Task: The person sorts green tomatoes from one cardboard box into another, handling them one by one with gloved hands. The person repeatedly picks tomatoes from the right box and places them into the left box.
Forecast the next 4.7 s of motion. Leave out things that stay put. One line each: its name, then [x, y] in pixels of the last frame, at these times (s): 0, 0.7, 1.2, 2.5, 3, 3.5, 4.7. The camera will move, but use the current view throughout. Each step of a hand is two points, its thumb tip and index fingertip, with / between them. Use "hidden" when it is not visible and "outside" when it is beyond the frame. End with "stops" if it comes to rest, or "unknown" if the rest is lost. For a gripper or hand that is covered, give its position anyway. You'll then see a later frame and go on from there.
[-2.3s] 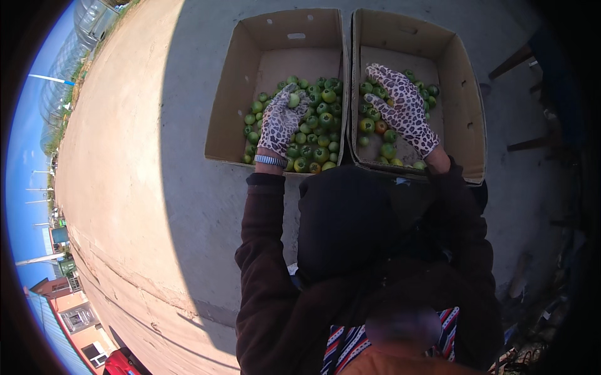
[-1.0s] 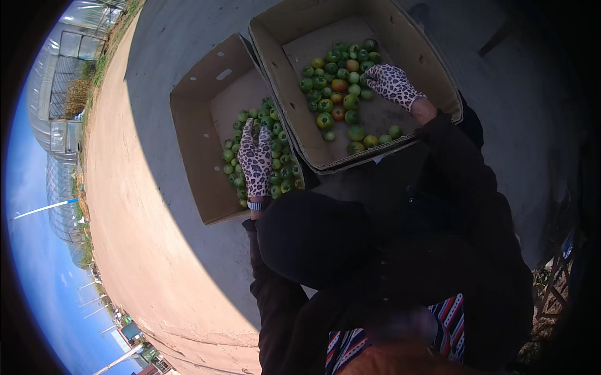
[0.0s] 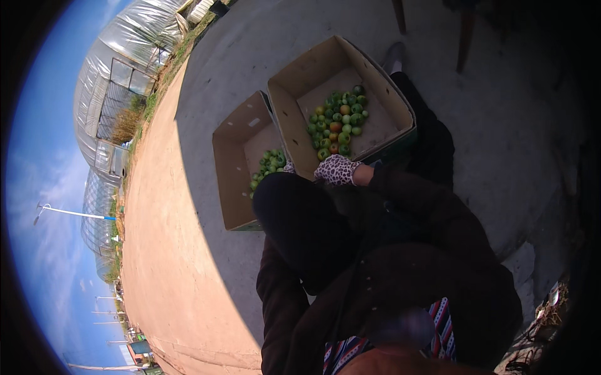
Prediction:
left hand: [285, 186]/[281, 182] [281, 184]/[285, 184] [256, 152]/[266, 147] [301, 191]/[293, 186] [299, 188]/[294, 186] [263, 159]/[260, 157] [284, 188]/[283, 187]
right hand: [330, 185]/[322, 178] [339, 147]/[337, 142] [361, 120]/[361, 120] [341, 122]/[338, 117] [349, 119]/[348, 114] [365, 136]/[366, 126] [360, 117]/[358, 110]

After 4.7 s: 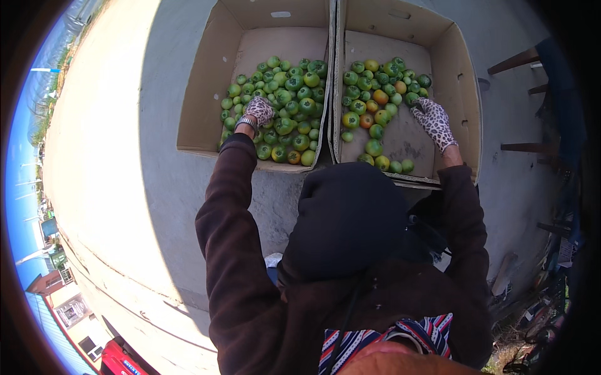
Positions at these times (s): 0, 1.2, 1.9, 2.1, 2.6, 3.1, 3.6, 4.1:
yellow-green tomato: [382, 117] [385, 114] [261, 58] [257, 83] [266, 99] [264, 100] [261, 102] [258, 103]
green tomato: hidden hidden hidden hidden hidden [411, 102] [391, 100] [364, 75]
left hand: [269, 112]/[266, 109] [256, 76]/[248, 71] [262, 60]/[261, 52] [260, 88]/[257, 79] [261, 97]/[256, 96] [259, 80]/[250, 70] [264, 57]/[256, 51] [360, 82]/[353, 62]
right hand: [414, 110]/[415, 101] [390, 121]/[383, 110] [337, 81]/[333, 52] [398, 99]/[398, 88] [398, 109]/[400, 103] [409, 110]/[410, 100] [395, 114]/[390, 105] [370, 87]/[373, 63]

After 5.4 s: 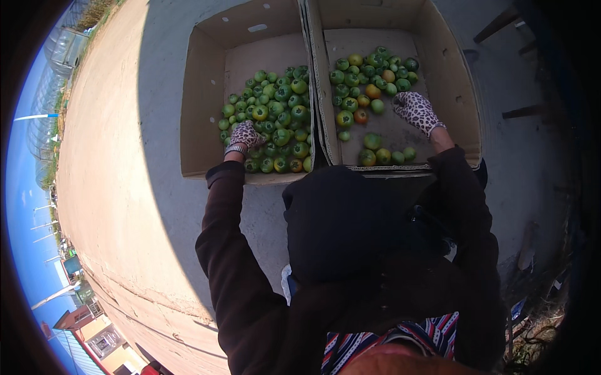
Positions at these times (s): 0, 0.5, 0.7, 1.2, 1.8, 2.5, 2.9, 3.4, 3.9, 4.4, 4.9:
light green tomato: [377, 106] [377, 106] [377, 107] [324, 81] [242, 132] hidden hidden hidden hidden hidden hidden
large green tomato: [373, 141] [373, 141] [373, 141] [373, 141] [373, 141] [373, 141] [371, 141] [373, 113] [264, 91] [290, 139] hidden
left hand: [260, 137]/[248, 122] [292, 69]/[280, 58] [300, 73]/[291, 61] [320, 75]/[322, 59] [252, 126]/[240, 117] [265, 73]/[250, 64] [296, 66]/[289, 54] [305, 64]/[299, 53] [274, 98]/[268, 80] [300, 149]/[299, 131] [308, 139]/[316, 123]
right hand: [397, 109]/[398, 101] [381, 110]/[385, 102] [377, 114]/[386, 105] [335, 90]/[328, 61] [396, 101]/[395, 95] [402, 95]/[404, 90] [378, 140]/[382, 134] [370, 118]/[373, 108] [309, 95]/[292, 69] [393, 117]/[391, 109] [393, 118]/[391, 112]

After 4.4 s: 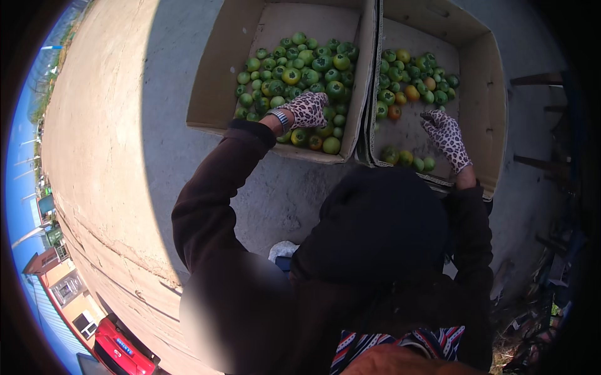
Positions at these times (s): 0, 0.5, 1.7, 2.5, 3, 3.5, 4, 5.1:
pale green tomato: [428, 163] [428, 163] [425, 163] [386, 76] [334, 69] [318, 118] hidden hidden
pale green tomato: [418, 164] [418, 164] [418, 164] hidden hidden hidden hidden [297, 56]
left hand: [324, 126]/[326, 106] [332, 118]/[345, 104] [330, 55]/[331, 52] [363, 83]/[367, 62] [334, 77]/[333, 59] [325, 122]/[327, 100] [331, 114]/[324, 95] [303, 62]/[297, 45]
right hand: [425, 123]/[425, 115] [425, 124]/[424, 118] [431, 168]/[426, 157] [383, 93]/[384, 63] [434, 118]/[434, 108] [438, 128]/[436, 124] [434, 123]/[434, 113] [398, 90]/[398, 62]

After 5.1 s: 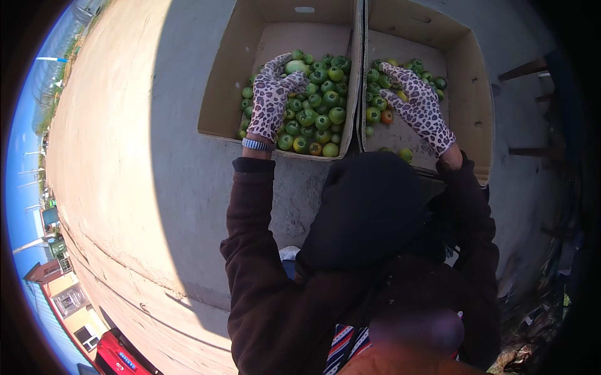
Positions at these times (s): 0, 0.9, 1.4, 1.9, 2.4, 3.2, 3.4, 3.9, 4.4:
pale green tomato: [296, 67] [286, 134] hidden hidden hidden hidden hidden hidden hidden
yellowish green tomato: [405, 156] [405, 156] [405, 156] [398, 75] [281, 98] [281, 117] hidden hidden hidden
green-orange tomato: [388, 155] [388, 155] [388, 155] [388, 155] [388, 155] [388, 155] [388, 155] [413, 108] [315, 59]
left hand: [301, 73]/[295, 59] [300, 139]/[289, 120] [289, 87]/[283, 83] [331, 71]/[335, 60] [287, 108]/[279, 91] [288, 116]/[285, 105] [286, 93]/[279, 80] [277, 74]/[272, 68] [320, 66]/[312, 51]
right hand: [385, 92]/[383, 67] [416, 125]/[417, 121] [408, 160]/[399, 153] [390, 86]/[398, 64] [406, 99]/[409, 87] [425, 122]/[428, 111] [421, 122]/[413, 106] [413, 111]/[409, 95] [341, 75]/[336, 41]

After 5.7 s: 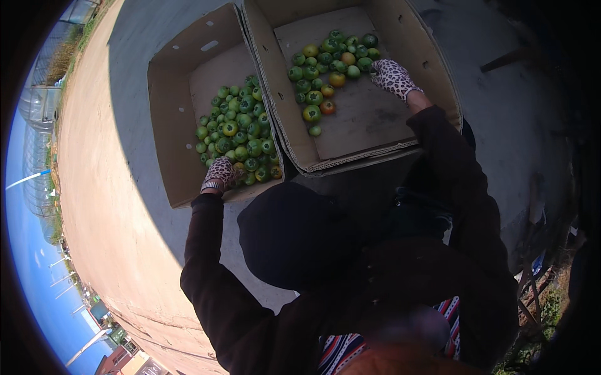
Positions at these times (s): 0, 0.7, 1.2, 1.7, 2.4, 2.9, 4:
dark-topped green tomato: [365, 64] [365, 64] [347, 43] [238, 40] [209, 143] hidden hidden
light green tomato: hidden hidden hidden hidden [368, 65] [368, 65] [309, 71]
left hand: [241, 173]/[228, 166] [315, 52]/[318, 49] [340, 48]/[341, 42] [246, 40]/[241, 33] [217, 134]/[206, 126] [226, 69]/[214, 65] [275, 83]/[276, 63]
right hand: [374, 77]/[375, 67] [385, 63]/[376, 52] [351, 56]/[353, 35] [359, 54]/[351, 38] [365, 65]/[362, 51] [390, 60]/[383, 46] [330, 69]/[316, 46]

